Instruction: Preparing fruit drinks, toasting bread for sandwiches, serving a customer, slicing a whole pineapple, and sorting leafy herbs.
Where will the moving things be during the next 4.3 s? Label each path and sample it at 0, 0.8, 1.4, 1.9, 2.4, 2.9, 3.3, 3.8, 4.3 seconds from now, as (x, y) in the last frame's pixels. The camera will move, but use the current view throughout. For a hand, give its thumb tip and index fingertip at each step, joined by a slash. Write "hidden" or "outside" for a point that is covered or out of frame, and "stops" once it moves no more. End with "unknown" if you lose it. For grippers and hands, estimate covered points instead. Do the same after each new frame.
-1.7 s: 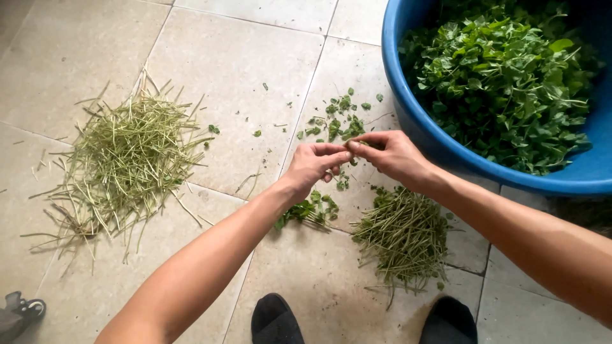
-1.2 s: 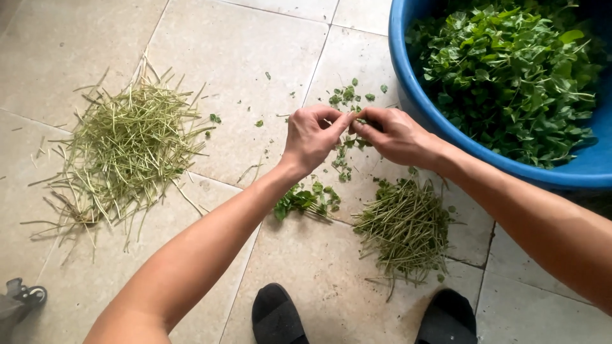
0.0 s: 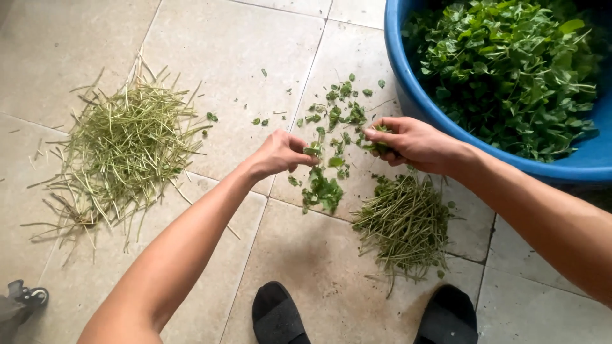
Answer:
leafy herb sprig: (323, 167) (328, 143) (345, 151) (343, 115) (307, 65) (351, 101) (359, 96) (355, 95) (318, 69)
left hand: (317, 164)/(312, 164) (329, 126)/(327, 116) (354, 134)/(356, 127) (340, 96)/(335, 94) (298, 47)/(291, 49) (351, 80)/(343, 79) (356, 81)/(344, 73) (356, 81)/(345, 73) (320, 61)/(311, 59)
right hand: (368, 133)/(368, 140) (362, 128)/(353, 121) (385, 119)/(383, 120) (446, 82)/(448, 67) (357, 155)/(353, 154) (354, 98)/(349, 95) (369, 86)/(358, 96) (357, 102)/(351, 112) (390, 111)/(372, 101)

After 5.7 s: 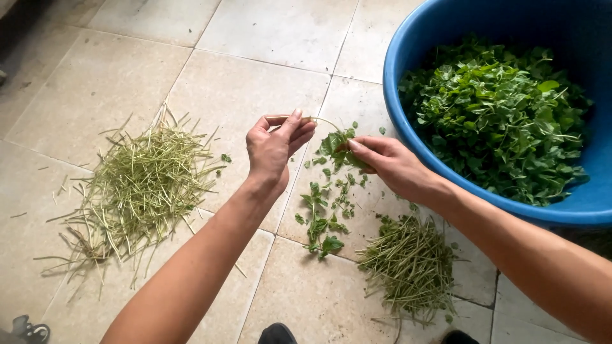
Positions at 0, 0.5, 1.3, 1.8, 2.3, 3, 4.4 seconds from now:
leafy herb sprig: hidden hidden hidden (316, 192) (315, 159) (342, 157) hidden
left hand: (298, 108)/(291, 118) (306, 110)/(299, 118) (322, 131)/(315, 132) (280, 184)/(285, 175) (313, 156)/(311, 150) (334, 162)/(339, 155) (279, 185)/(279, 176)
right hand: (349, 145)/(337, 150) (356, 140)/(355, 142) (346, 128)/(348, 136) (369, 128)/(363, 138) (354, 151)/(351, 160) (353, 149)/(357, 156) (355, 155)/(347, 155)

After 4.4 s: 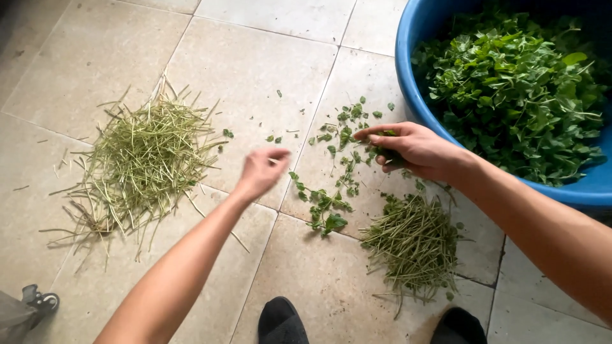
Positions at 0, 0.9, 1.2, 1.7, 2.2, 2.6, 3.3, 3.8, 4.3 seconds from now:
leafy herb sprig: (308, 192) (352, 142) (359, 144) (359, 141) (358, 134) (346, 120) hidden hidden hidden
leafy herb sprig: hidden (334, 220) (334, 220) (334, 220) (334, 220) (334, 220) (334, 220) (336, 192) (351, 156)
left hand: (285, 162)/(285, 152) (348, 131)/(345, 134) (356, 123)/(350, 124) (354, 121)/(348, 121) (354, 117)/(347, 118) (339, 104)/(336, 106) (328, 179)/(327, 180) (339, 179)/(337, 172) (349, 133)/(345, 130)
right hand: (368, 136)/(359, 135) (359, 139)/(352, 146) (365, 136)/(360, 146) (362, 139)/(359, 146) (371, 137)/(363, 139) (368, 140)/(361, 151) (378, 138)/(373, 144) (376, 150)/(370, 155) (356, 150)/(353, 151)

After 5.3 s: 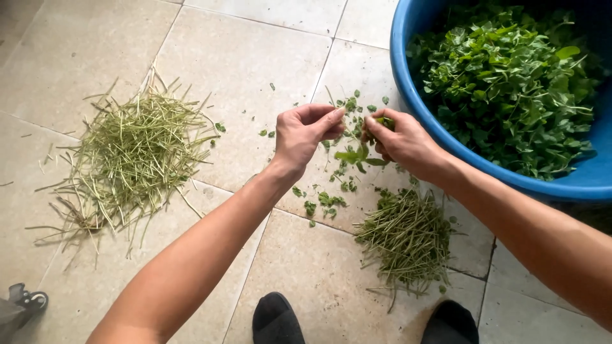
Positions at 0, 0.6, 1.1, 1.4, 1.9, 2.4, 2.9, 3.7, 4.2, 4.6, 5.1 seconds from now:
blue plastic basin of leaves: (514, 84) (514, 84) (514, 84) (514, 84) (514, 84) (514, 84) (514, 84) (522, 144) outside stops
small pile of dark green stems: (405, 236) (405, 236) (405, 236) (405, 236) (393, 272) (250, 192) (195, 191) hidden hidden hidden hidden
large bunch of leafy herbs with roots: hidden hidden outside outside outside outside outside outside outside (360, 210) (277, 212)
leafy herb sprig: (348, 132) (312, 102) hidden hidden hidden hidden hidden hidden hidden hidden hidden
left hand: (344, 109)/(336, 109) (323, 98)/(320, 92) (182, 168)/(155, 150) (362, 266)/(369, 226) (418, 333)/(438, 315) (272, 221)/(276, 201) (312, 189)/(304, 180) (334, 117)/(321, 112) (364, 155)/(342, 136) (273, 191)/(315, 210) (255, 231)/(213, 216)
right hand: (368, 121)/(364, 124) (378, 113)/(375, 124) (467, 60)/(477, 25) (427, 111)/(424, 97) (420, 160)/(416, 151) (430, 169)/(427, 157) outside outside outside (390, 231)/(390, 210) (327, 247)/(324, 220)

